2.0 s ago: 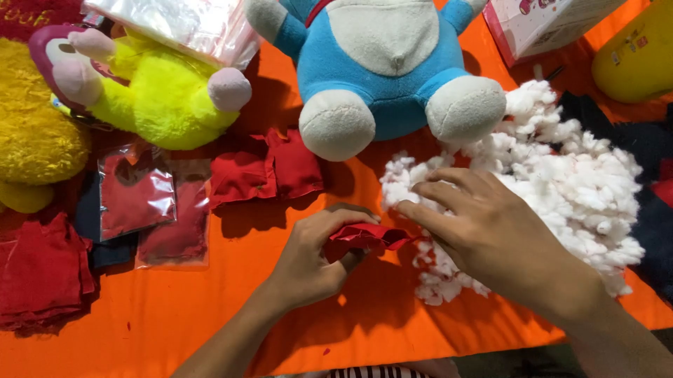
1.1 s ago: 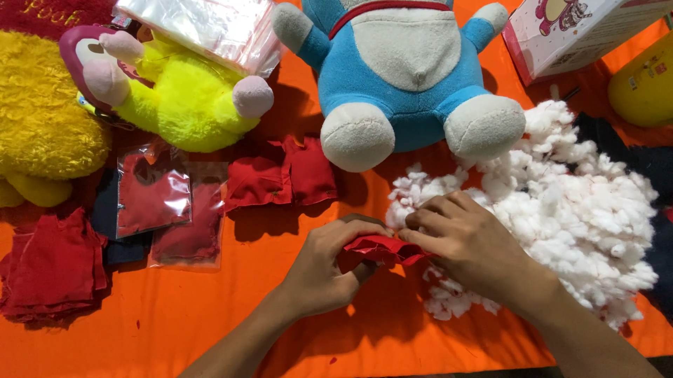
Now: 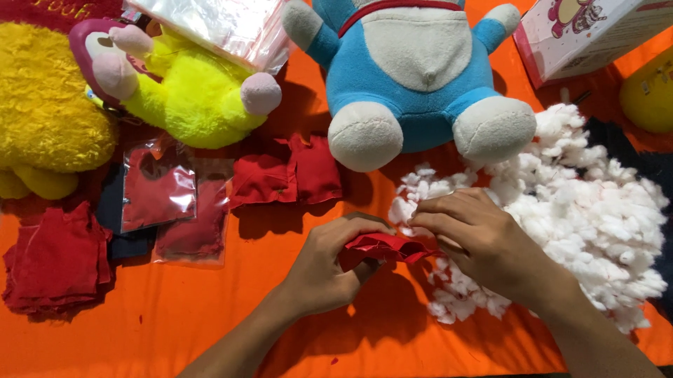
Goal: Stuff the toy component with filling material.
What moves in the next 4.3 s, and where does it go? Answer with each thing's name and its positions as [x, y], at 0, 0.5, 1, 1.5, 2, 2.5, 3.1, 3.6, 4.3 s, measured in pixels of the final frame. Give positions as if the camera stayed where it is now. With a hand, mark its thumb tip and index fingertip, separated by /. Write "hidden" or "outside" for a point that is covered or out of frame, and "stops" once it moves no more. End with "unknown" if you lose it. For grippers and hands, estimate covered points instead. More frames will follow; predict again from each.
red fabric pouch: [387, 249] [387, 250] [387, 243] [384, 231] [384, 242] [377, 247] [378, 249] [377, 255] [388, 245]
small tuft of white stuffing: hidden hidden hidden [437, 217] [424, 229] [409, 246] [415, 246] [409, 246] [427, 240]
left hand: [387, 260]/[390, 233] [387, 263]/[390, 235] [386, 258]/[390, 233] [385, 252]/[377, 228] [379, 262]/[394, 228] [382, 256]/[385, 229] [386, 258]/[388, 237] [394, 257]/[384, 247] [388, 258]/[391, 229]
right hand: [423, 240]/[413, 221] [426, 235]/[421, 216] [437, 224]/[428, 209] [444, 222]/[437, 212] [436, 240]/[425, 221] [414, 257]/[408, 239] [417, 262]/[410, 246] [417, 259]/[399, 244] [420, 262]/[421, 223]

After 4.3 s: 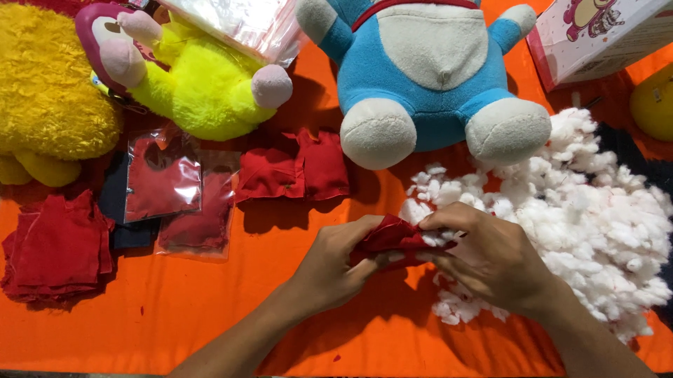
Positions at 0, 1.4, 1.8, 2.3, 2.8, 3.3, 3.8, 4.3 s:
red fabric pouch: [394, 242] [394, 235] [392, 243] [395, 249] [402, 255] [401, 248] [385, 231] [385, 232]
left hand: [394, 254]/[398, 225] [390, 250]/[391, 222] [389, 255]/[394, 229] [398, 268]/[402, 236] [396, 264]/[404, 238] [398, 265]/[403, 238] [385, 247]/[376, 223] [385, 249]/[379, 228]
right hand: [426, 260]/[429, 220] [443, 229]/[442, 214] [428, 261]/[418, 238] [428, 258]/[422, 252] [434, 267]/[431, 263] [430, 270]/[417, 254] [436, 231]/[431, 222] [429, 231]/[429, 213]

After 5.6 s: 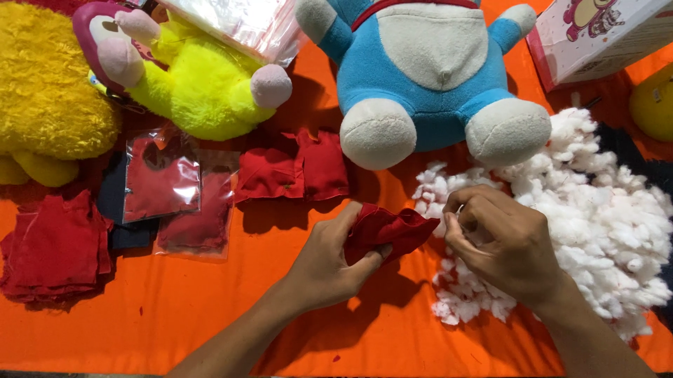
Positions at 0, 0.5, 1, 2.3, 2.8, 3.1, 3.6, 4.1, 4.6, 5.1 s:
red fabric pouch: [387, 232] [388, 233] [389, 233] [392, 245] [394, 244] [396, 246] [398, 236] [397, 242] [404, 245] [403, 245]
left hand: [387, 249]/[382, 225] [388, 249]/[385, 226] [387, 250]/[381, 231] [401, 260]/[397, 233] [397, 254]/[396, 233] [395, 259]/[402, 231] [396, 253]/[401, 224] [397, 256]/[402, 232] [390, 257]/[408, 234] [386, 259]/[406, 231]
right hand: [446, 216]/[463, 231] [445, 215]/[428, 202] [436, 216]/[437, 201] [425, 259]/[411, 237] [430, 256]/[425, 230] [425, 264]/[401, 256] [439, 245]/[421, 231] [438, 247]/[423, 235] [423, 262]/[400, 241] [430, 257]/[406, 248]

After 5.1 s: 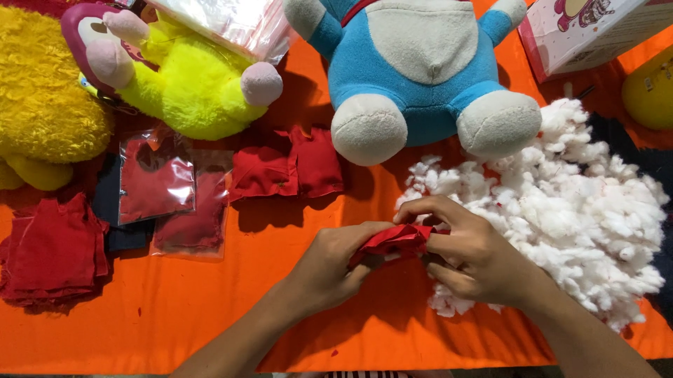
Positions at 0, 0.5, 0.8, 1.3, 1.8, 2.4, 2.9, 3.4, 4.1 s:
left hand: [379, 254]/[398, 226] [375, 247]/[383, 221] [379, 250]/[387, 223] stops
right hand: [423, 252]/[398, 243] [434, 232]/[409, 201] [428, 235]/[417, 209] [436, 224]/[415, 208] [430, 224]/[413, 202] [429, 232]/[418, 210] [421, 232]/[412, 209] [414, 227]/[413, 208] [422, 228]/[415, 213]

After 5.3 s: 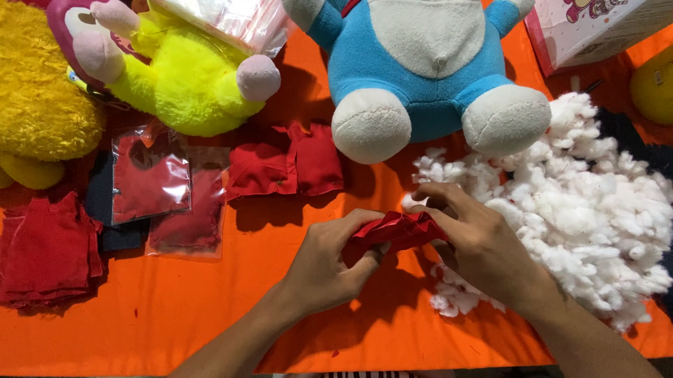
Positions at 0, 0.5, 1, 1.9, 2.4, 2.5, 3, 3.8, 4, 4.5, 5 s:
red fabric pouch: [392, 232] [394, 233] [392, 230] [383, 240] [385, 241] [386, 241] [391, 244] [402, 246] stops
left hand: [383, 250]/[394, 221] [383, 247]/[392, 223] [376, 247]/[386, 220] [379, 247]/[387, 225] [384, 246]/[387, 224] [382, 249]/[387, 223] [392, 258]/[394, 227] [389, 255]/[399, 229] [389, 255]/[397, 231] [387, 262]/[407, 233] [396, 257]/[406, 235]
right hand: [422, 229]/[413, 209] [408, 245]/[403, 217] [424, 231]/[413, 211] [425, 249]/[419, 233] [427, 258]/[420, 233] [413, 270]/[411, 237] [423, 254]/[435, 232] [415, 266]/[410, 243] [411, 270]/[403, 249] [417, 269]/[411, 258] [431, 262]/[434, 257]

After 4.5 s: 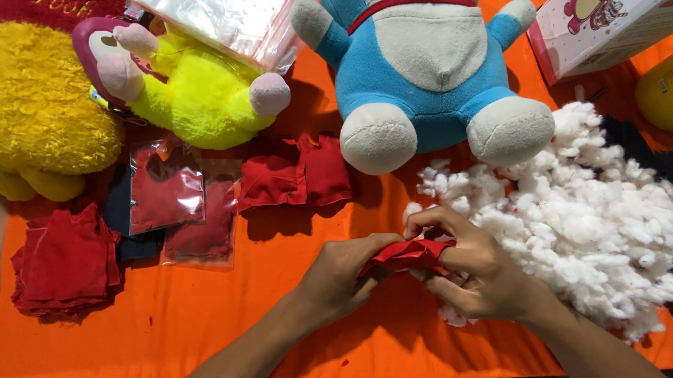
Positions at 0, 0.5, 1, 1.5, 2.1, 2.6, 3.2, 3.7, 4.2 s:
red fabric pouch: [409, 255] [405, 253] [408, 261] [403, 253] [397, 250] [393, 241] [387, 230] [377, 220] [385, 222]
left hand: [387, 267]/[405, 239] [394, 262]/[404, 240] [394, 266]/[406, 243] [388, 263]/[400, 238] [379, 260]/[395, 235] [382, 255]/[390, 232] [374, 245]/[372, 223] [373, 241]/[371, 223] [381, 240]/[379, 217]
right hand: [415, 274]/[409, 263] [428, 267]/[431, 262] [417, 282]/[407, 268] [421, 272]/[419, 258] [408, 268]/[414, 247] [428, 256]/[417, 237] [416, 248]/[414, 224] [420, 233]/[409, 212] [425, 233]/[415, 218]

